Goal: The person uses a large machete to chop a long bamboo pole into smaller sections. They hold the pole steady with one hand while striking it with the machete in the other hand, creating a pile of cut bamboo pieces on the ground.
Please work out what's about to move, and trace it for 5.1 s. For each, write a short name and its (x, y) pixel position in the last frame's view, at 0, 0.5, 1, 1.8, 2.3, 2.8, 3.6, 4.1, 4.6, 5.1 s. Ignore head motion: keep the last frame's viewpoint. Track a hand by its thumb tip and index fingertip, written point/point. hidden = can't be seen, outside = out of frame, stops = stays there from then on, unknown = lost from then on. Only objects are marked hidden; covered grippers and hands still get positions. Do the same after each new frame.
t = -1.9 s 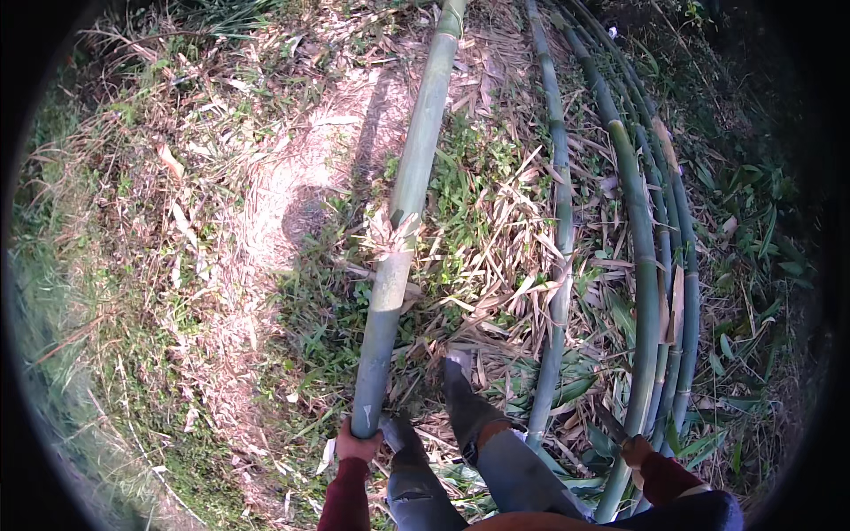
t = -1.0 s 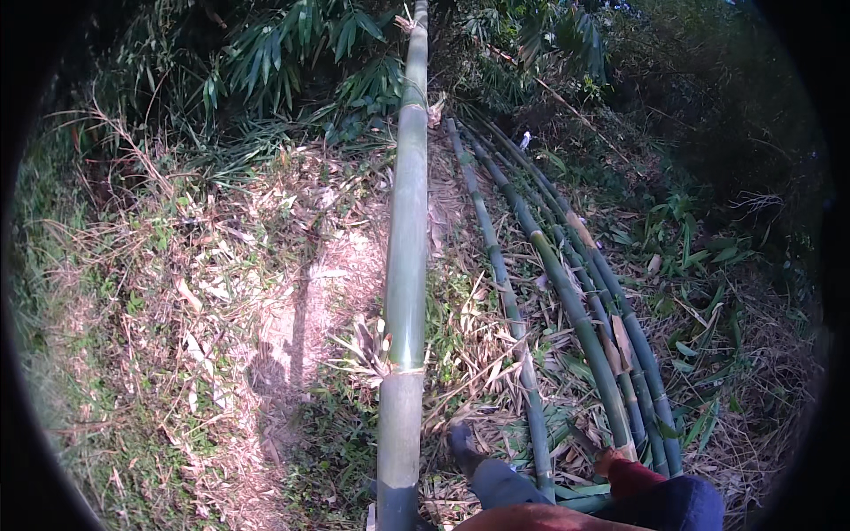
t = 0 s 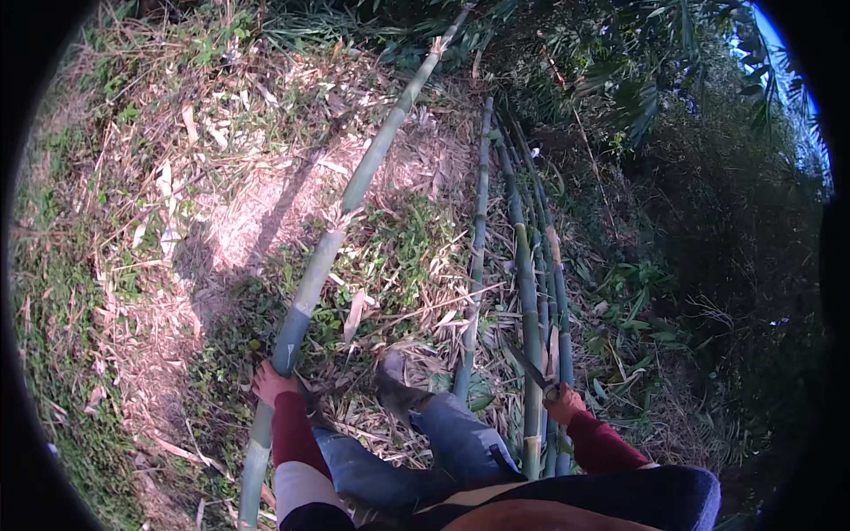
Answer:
long green bamboo pole: (313, 279) (286, 305) (291, 318) (290, 319) (295, 323) (291, 328) (271, 339) (263, 329) (294, 321) (296, 324)
machete with wooden handle: (535, 374) (376, 310) (344, 239) (333, 235) (322, 237) (300, 285) (314, 297) (320, 268) (331, 248) (304, 283)
left hand: (285, 378)/(263, 364) (274, 381)/(249, 361) (280, 381)/(259, 368) (282, 382)/(260, 368) (285, 379)/(266, 368) (284, 379)/(266, 368) (272, 387)/(250, 375) (266, 393)/(244, 380) (284, 391)/(263, 373) (296, 382)/(271, 369)
right hand: (541, 402)/(554, 386) (410, 355)/(414, 331) (380, 259)/(379, 253) (363, 259)/(367, 254) (346, 256)/(358, 251) (338, 288)/(343, 276) (358, 286)/(348, 278) (361, 264)/(355, 257) (359, 275)/(368, 264) (321, 291)/(346, 272)

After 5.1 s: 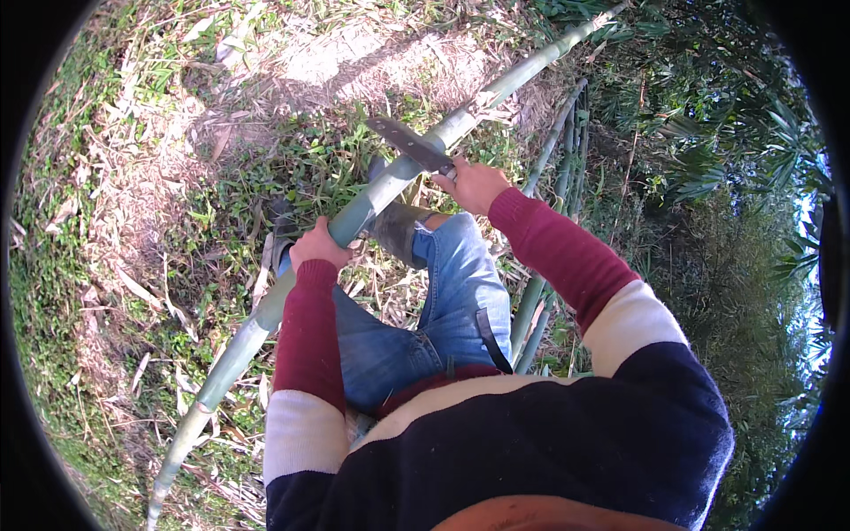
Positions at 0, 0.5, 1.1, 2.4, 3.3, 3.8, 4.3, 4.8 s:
long green bamboo pole: (382, 190) (389, 191) (379, 193) (346, 182) (348, 190) (345, 193) (344, 199) (351, 190)
machete with wooden handle: (422, 153) (450, 132) (417, 162) (431, 127) (443, 124) (427, 128) (426, 156) (445, 123)
left hand: (352, 252)/(326, 227) (354, 253)/(329, 231) (353, 253)/(324, 231) (320, 255)/(301, 236) (319, 257)/(298, 235) (319, 257)/(296, 233) (322, 256)/(306, 232) (323, 258)/(312, 230)
right hand: (445, 171)/(469, 165) (458, 163)/(481, 158) (464, 183)/(472, 172) (455, 174)/(457, 163) (464, 161)/(468, 148) (455, 167)/(459, 154) (468, 165)/(465, 148) (481, 157)/(482, 140)

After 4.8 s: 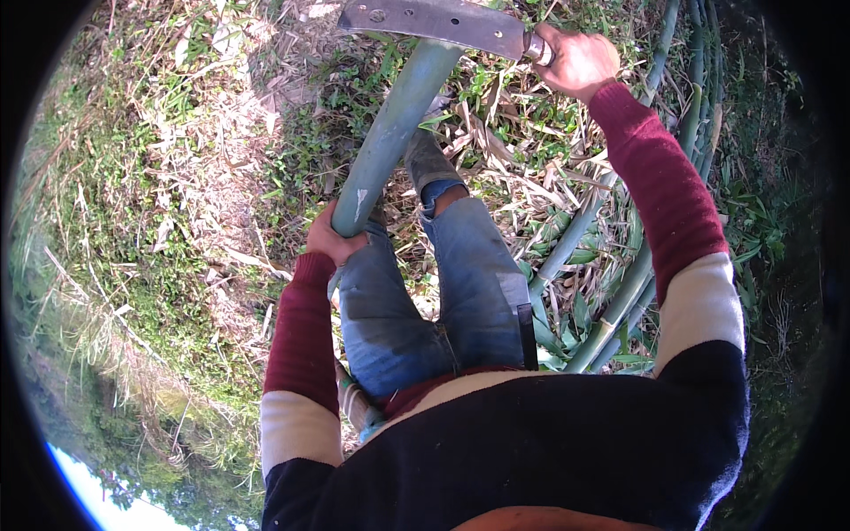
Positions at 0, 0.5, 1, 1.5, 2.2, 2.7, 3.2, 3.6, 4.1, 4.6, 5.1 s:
long green bamboo pole: (385, 143) (397, 156) (405, 143) (402, 146) (412, 139) (414, 149) (414, 152) (415, 138) (405, 156) (402, 137) (390, 140)
machete with wooden handle: (471, 27) (462, 69) (483, 9) (465, 78) (475, 46) (470, 28) (465, 75) (474, 17) (442, 97) (480, 32) (447, 87)
left hand: (365, 235)/(352, 202) (379, 231)/(358, 202) (385, 225)/(367, 198) (377, 227)/(352, 198) (379, 224)/(353, 209) (389, 221)/(364, 209) (387, 220)/(362, 207) (383, 222)/(357, 210) (384, 223)/(356, 209) (376, 226)/(347, 196) (369, 228)/(351, 196)
right hand: (544, 62)/(539, 36) (530, 81)/(529, 56) (537, 66)/(542, 41) (528, 100)/(529, 77) (531, 99)/(540, 74) (498, 103)/(516, 76) (525, 109)/(526, 79) (517, 80)/(529, 62) (503, 133)/(518, 103) (525, 93)/(534, 69) (528, 96)/(527, 80)

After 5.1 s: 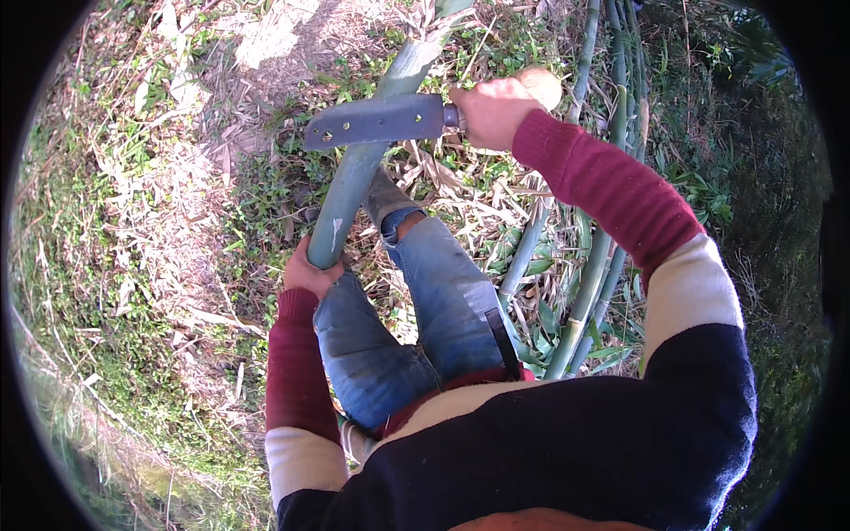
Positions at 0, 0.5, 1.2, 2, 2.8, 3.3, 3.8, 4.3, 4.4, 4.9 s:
long green bamboo pole: (352, 177) (347, 159) (321, 180) (318, 177) (371, 86) (332, 84) (329, 98) (352, 94) (365, 88) (358, 114)
machete with wooden handle: (405, 118) (412, 61) (385, 103) (399, 65) (488, 263) (444, 153) (418, 148) (422, 145) (420, 155) (408, 189)
left hand: (342, 263)/(319, 235) (327, 266)/(316, 241) (314, 281)/(303, 260) (313, 287)/(300, 267) (361, 156)/(326, 135) (333, 149)/(301, 128) (344, 151)/(309, 134) (349, 143)/(311, 125) (352, 140)/(317, 116) (348, 138)/(323, 114)
right hand: (478, 117)/(474, 104) (474, 95)/(469, 80) (451, 112)/(446, 99) (460, 74)/(458, 65) (476, 286)/(478, 291) (448, 171)/(456, 167) (422, 149)/(433, 153) (425, 160)/(435, 160) (425, 168)/(439, 167) (401, 201)/(408, 211)

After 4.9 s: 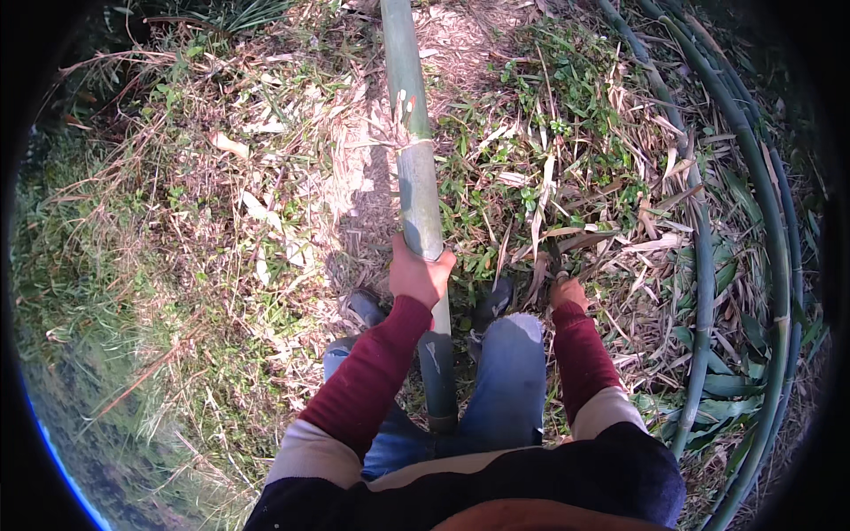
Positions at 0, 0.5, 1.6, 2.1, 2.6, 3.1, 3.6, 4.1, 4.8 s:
long green bamboo pole: (422, 226) (417, 232) (422, 294) stops
machete with wooden handle: (556, 263) (554, 254) (454, 231) (420, 177) (444, 253) (424, 178) (434, 190) (417, 216) (426, 257)
left hand: (446, 250)/(409, 238) (440, 255)/(419, 241) (322, 247)/(317, 245) (310, 252)/(309, 250) (302, 248)/(301, 246) (303, 251)/(300, 248) (306, 247)/(305, 241) (309, 244)/(306, 243) (310, 240)/(310, 241)
right hand: (554, 280)/(568, 286) (547, 278)/(557, 280) (496, 224)/(488, 211) (463, 164)/(459, 157) (467, 212)/(458, 204) (463, 164)/(456, 156) (464, 161)/(459, 155) (449, 190)/(446, 182) (445, 202)/(437, 198)

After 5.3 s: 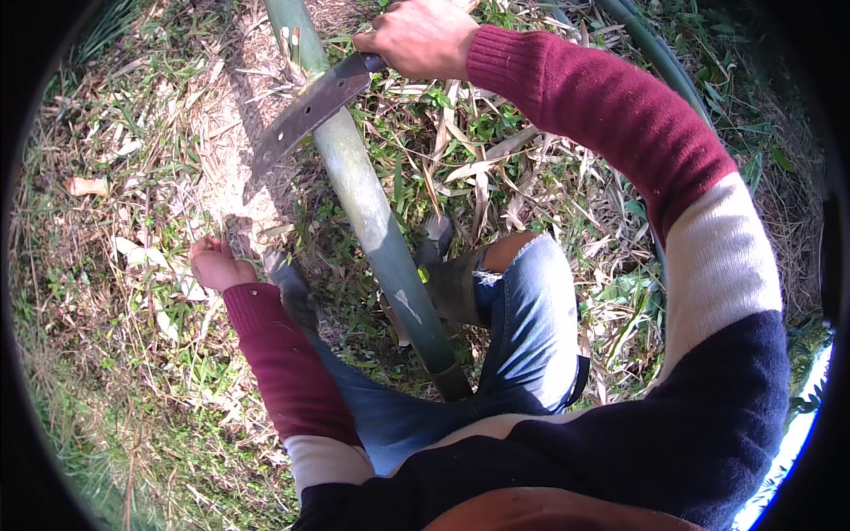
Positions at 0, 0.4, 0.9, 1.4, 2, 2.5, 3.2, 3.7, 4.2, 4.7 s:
long green bamboo pole: (380, 236) (380, 236) (401, 213) (406, 207) (397, 203) (394, 220) (389, 217) (390, 226) (388, 219) (389, 229)
machete with wooden handle: (329, 96) (362, 151) (360, 89) (357, 101) (367, 95) (368, 183) (358, 92) (365, 182) (354, 101) (367, 178)
left hand: (202, 245)/(203, 246) (213, 258)/(213, 254) (417, 233)/(442, 225) (443, 224)/(435, 224) (429, 220)/(416, 221) (431, 235)/(411, 227) (429, 244)/(413, 231) (427, 249)/(414, 240) stops
right hand: (374, 48)/(371, 42) (413, 86)/(388, 83) (433, 72)/(422, 60) (427, 87)/(420, 80) (428, 91)/(427, 83) (416, 141)/(400, 135) (419, 80)/(410, 73) (418, 148)/(408, 141) (411, 90)/(406, 84) (415, 136)/(398, 131)

